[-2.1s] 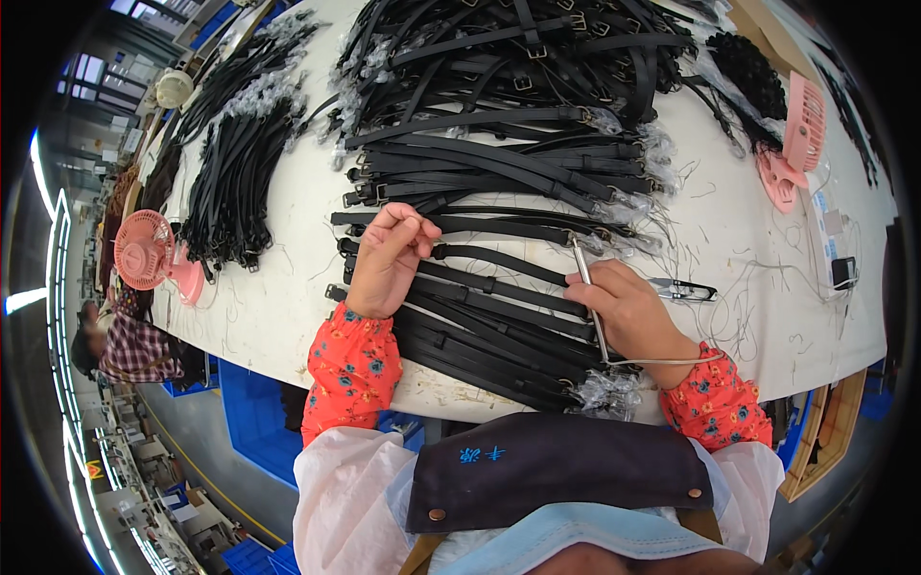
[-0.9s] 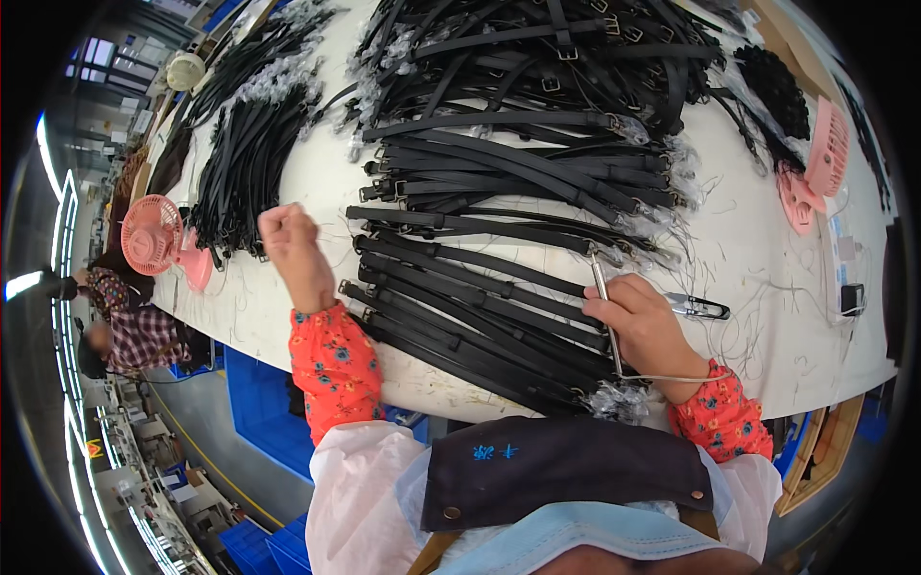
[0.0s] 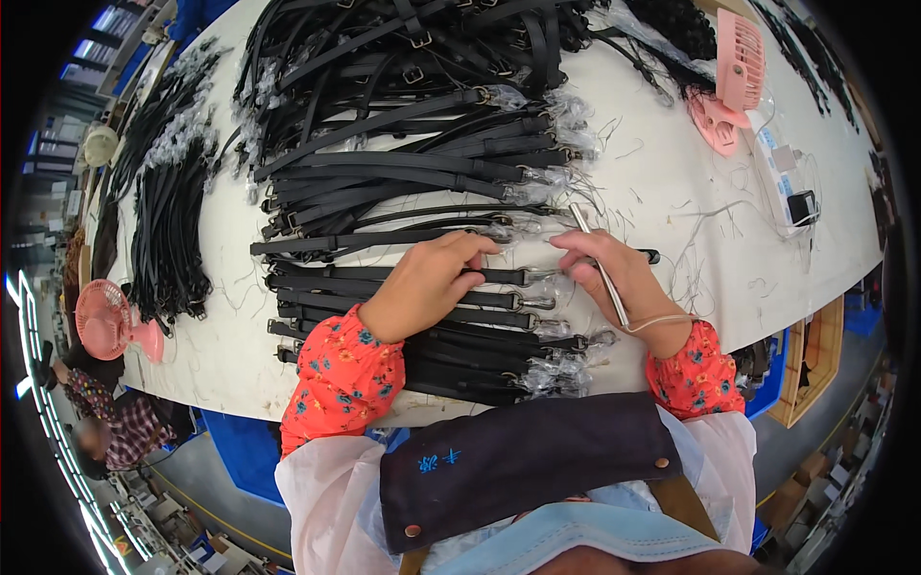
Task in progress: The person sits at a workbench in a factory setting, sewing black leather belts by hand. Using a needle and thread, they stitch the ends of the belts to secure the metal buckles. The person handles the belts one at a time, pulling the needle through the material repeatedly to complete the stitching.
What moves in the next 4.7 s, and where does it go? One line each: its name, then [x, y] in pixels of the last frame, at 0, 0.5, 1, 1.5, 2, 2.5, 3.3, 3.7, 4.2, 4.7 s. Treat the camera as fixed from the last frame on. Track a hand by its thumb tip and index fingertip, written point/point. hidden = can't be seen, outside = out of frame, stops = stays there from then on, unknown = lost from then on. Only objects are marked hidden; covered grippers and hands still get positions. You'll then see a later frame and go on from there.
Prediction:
corded silver pen-shaped tool: [602, 269] [634, 246] [581, 264] [583, 267] [588, 267] [587, 272] [596, 250] [577, 267] [574, 269] hidden
black leather buckle strap: [378, 273] [378, 276] [374, 276] [375, 276] [370, 291] [363, 297] stops
black leather buckle strap: [377, 239] [377, 239] [377, 239] [377, 239] [377, 239] [349, 247] [386, 261] stops
left hand: [476, 276]/[494, 248] [498, 274]/[497, 268] [486, 283]/[483, 280] [485, 288]/[482, 285] [482, 318]/[487, 305] [441, 263]/[446, 239] [501, 281]/[508, 273] [483, 282]/[485, 277] [483, 291]/[483, 286] [484, 292]/[483, 286]
right hand: [571, 274]/[562, 239] [614, 235]/[579, 213] [545, 269]/[524, 276] [541, 270]/[521, 277] [559, 269]/[533, 264] [560, 269]/[535, 250] [578, 250]/[547, 243] [548, 269]/[525, 271] [543, 271]/[522, 272] unknown

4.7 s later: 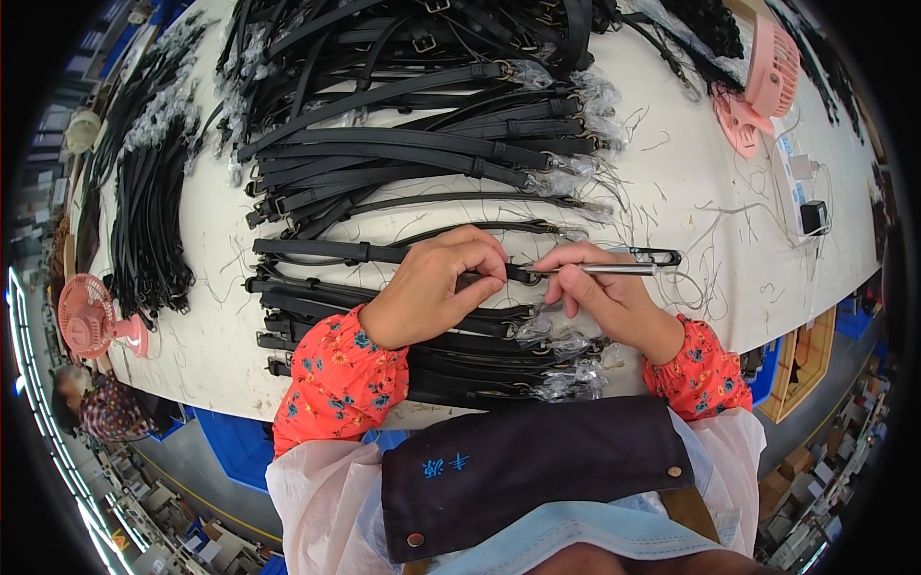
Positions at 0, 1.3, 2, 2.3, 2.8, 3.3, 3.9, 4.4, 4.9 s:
corded silver pen-shaped tool: hidden [595, 268] [595, 271] [603, 271] [567, 264] [467, 250] [460, 252] [480, 253] [502, 270]
black leather buckle strap: [389, 254] [388, 245] [384, 245] [397, 248] [358, 253] [350, 246] [351, 245] [364, 243] [371, 255]
left hand: [495, 286]/[494, 281] [498, 264]/[499, 260] [481, 244]/[481, 240] [391, 207]/[391, 207] [314, 262]/[317, 258] [356, 322]/[359, 317] [371, 330]/[376, 327] [371, 272]/[361, 237] [367, 268]/[366, 241]

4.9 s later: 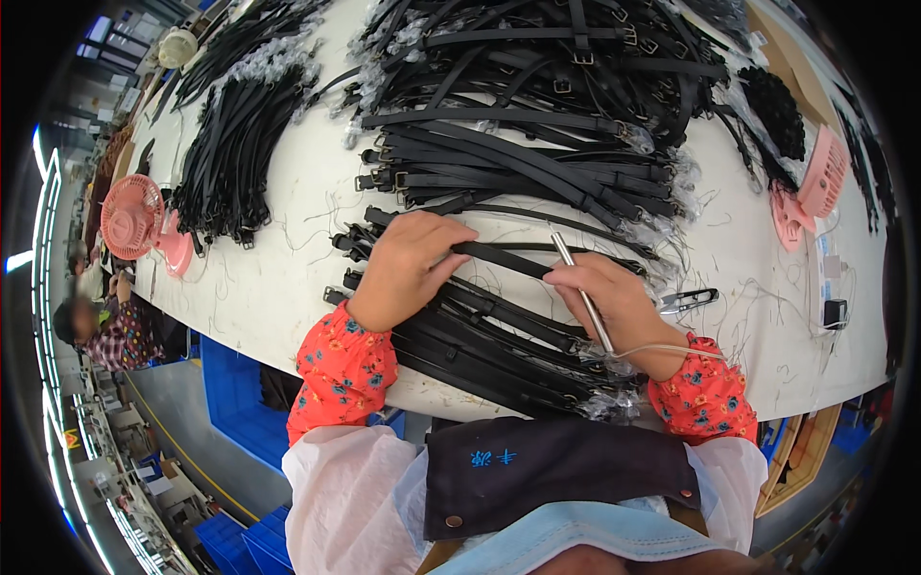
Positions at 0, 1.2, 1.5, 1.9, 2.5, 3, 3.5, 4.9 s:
corded silver pen-shaped tool: [581, 292] [605, 319] [598, 321] [600, 319] [602, 319] [606, 320] [634, 321] [645, 313]
black leather buckle strap: [472, 249] [486, 263] [489, 262] [491, 261] [493, 255] [476, 258] stops
left hand: [460, 260]/[471, 235] [508, 286]/[516, 280] [512, 286]/[518, 279] [502, 271]/[504, 267] [460, 233]/[458, 232] [536, 304]/[555, 282] [516, 294]/[530, 266] [566, 298]/[567, 294]
right hand: [561, 288]/[552, 275] [590, 324]/[579, 303] [587, 327]/[574, 306] [586, 322]/[575, 300] [593, 321]/[579, 303] [601, 324]/[588, 304] [620, 321]/[616, 303] [619, 309]/[596, 305]

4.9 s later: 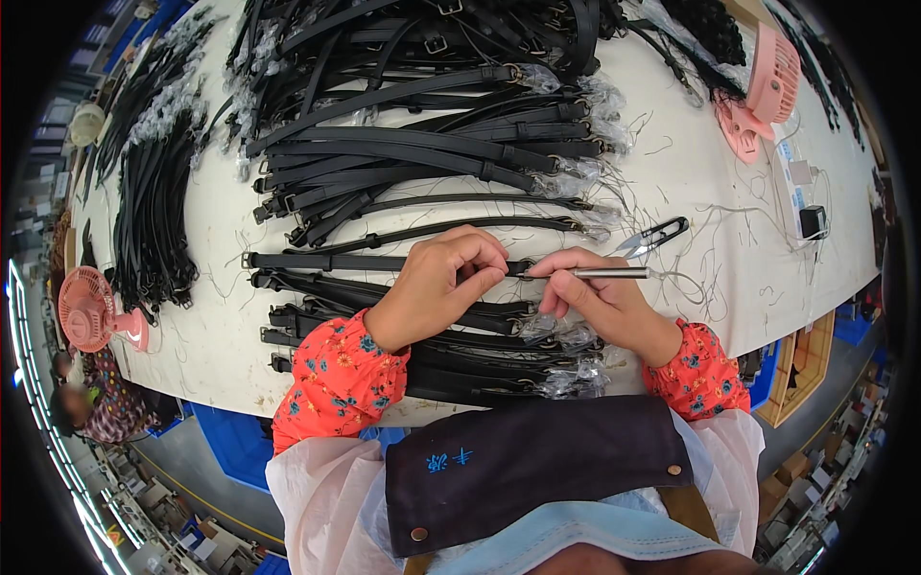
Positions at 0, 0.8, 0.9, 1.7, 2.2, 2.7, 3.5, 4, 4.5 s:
corded silver pen-shaped tool: [590, 273] [612, 263] [611, 263] [591, 271] [590, 272] [612, 244] [622, 250] [613, 261] [606, 264]
black leather buckle strap: [386, 263] [386, 263] [386, 263] [385, 264] [384, 264] [370, 299] [375, 278] stops
black leather buckle strap: [429, 229] [429, 229] [429, 229] [429, 229] [429, 229] [434, 225] [405, 256] stops
left hand: [497, 275]/[497, 270] [512, 270]/[520, 252] [513, 266]/[516, 252] [498, 263]/[493, 263] [497, 263]/[494, 263] [493, 339]/[502, 329] [511, 277]/[530, 254] [509, 265]/[510, 260] [507, 270]/[507, 265]
right hand: [556, 277]/[532, 275] [579, 265]/[552, 264] [578, 266]/[552, 267] [556, 273]/[531, 268] [553, 275]/[531, 271] [594, 243]/[586, 222] [593, 245]/[586, 214] [583, 262]/[556, 266] [571, 267]/[548, 267]

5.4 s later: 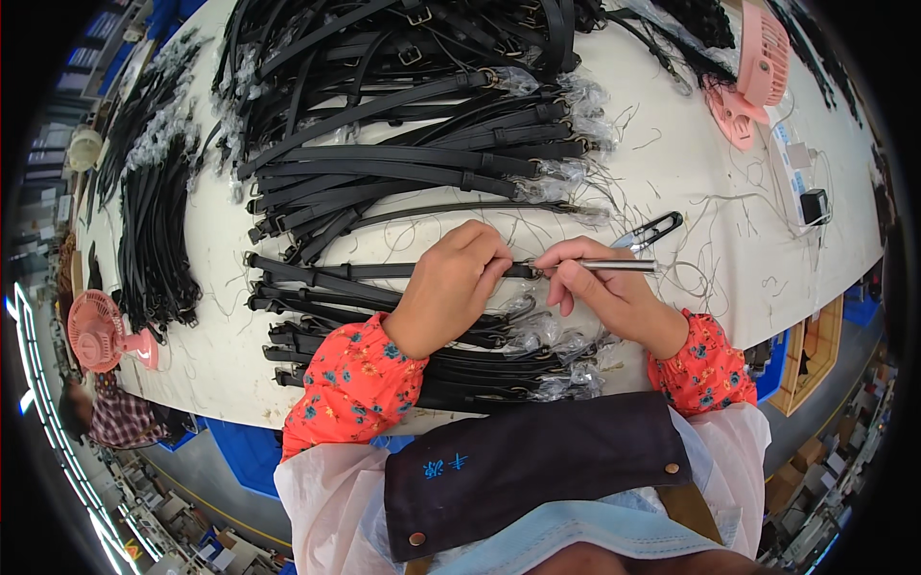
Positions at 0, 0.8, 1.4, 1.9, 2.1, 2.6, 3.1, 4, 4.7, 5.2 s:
corded silver pen-shaped tool: [596, 264] [595, 269] [619, 257] [614, 260] [606, 263] [604, 263] stops
right hand: [563, 267]/[539, 267] [561, 270]/[537, 270] [587, 257]/[557, 246] [585, 258]/[552, 253] [574, 264]/[545, 265] [575, 261]/[546, 262] [567, 263]/[541, 263] [561, 271]/[536, 268] stops

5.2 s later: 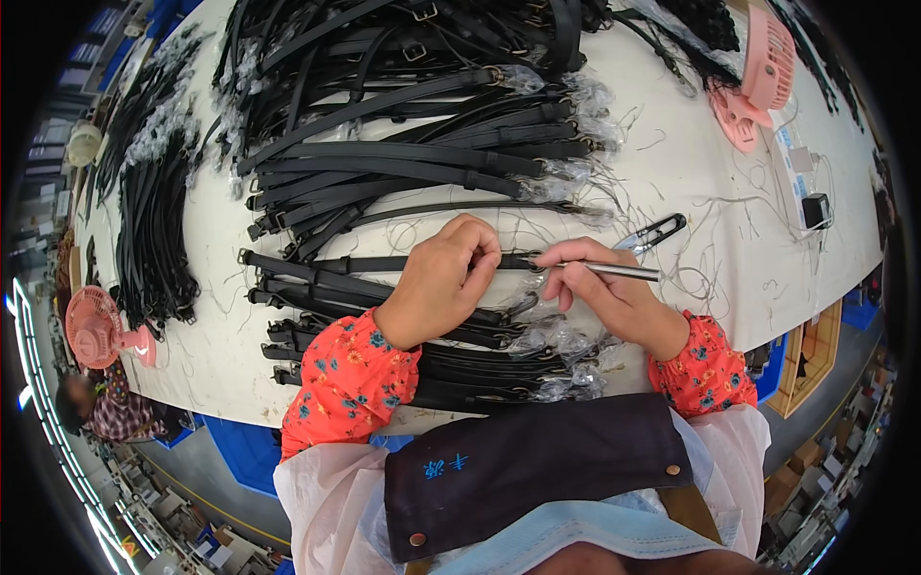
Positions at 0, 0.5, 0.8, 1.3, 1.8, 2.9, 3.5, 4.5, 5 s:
corded silver pen-shaped tool: [602, 267] [580, 279] [577, 283] [591, 281] [573, 281] [586, 260] [590, 258] [599, 275] [599, 273]
black leather buckle strap: [393, 263] [388, 263] [389, 264] [377, 265] [377, 270] [436, 266] [395, 270] stops
left hand: [491, 258]/[489, 254] [489, 255]/[487, 251] [488, 254]/[486, 253] [475, 264]/[479, 245] [486, 269]/[486, 263] [430, 209]/[431, 180] [504, 277]/[507, 255] unknown
right hand: [565, 270]/[540, 261] [546, 289]/[523, 274] [541, 294]/[520, 277] [555, 291]/[537, 266] [544, 283]/[537, 265] [557, 255]/[550, 240] [563, 255]/[556, 233] [562, 281]/[545, 273] [563, 277]/[547, 267]

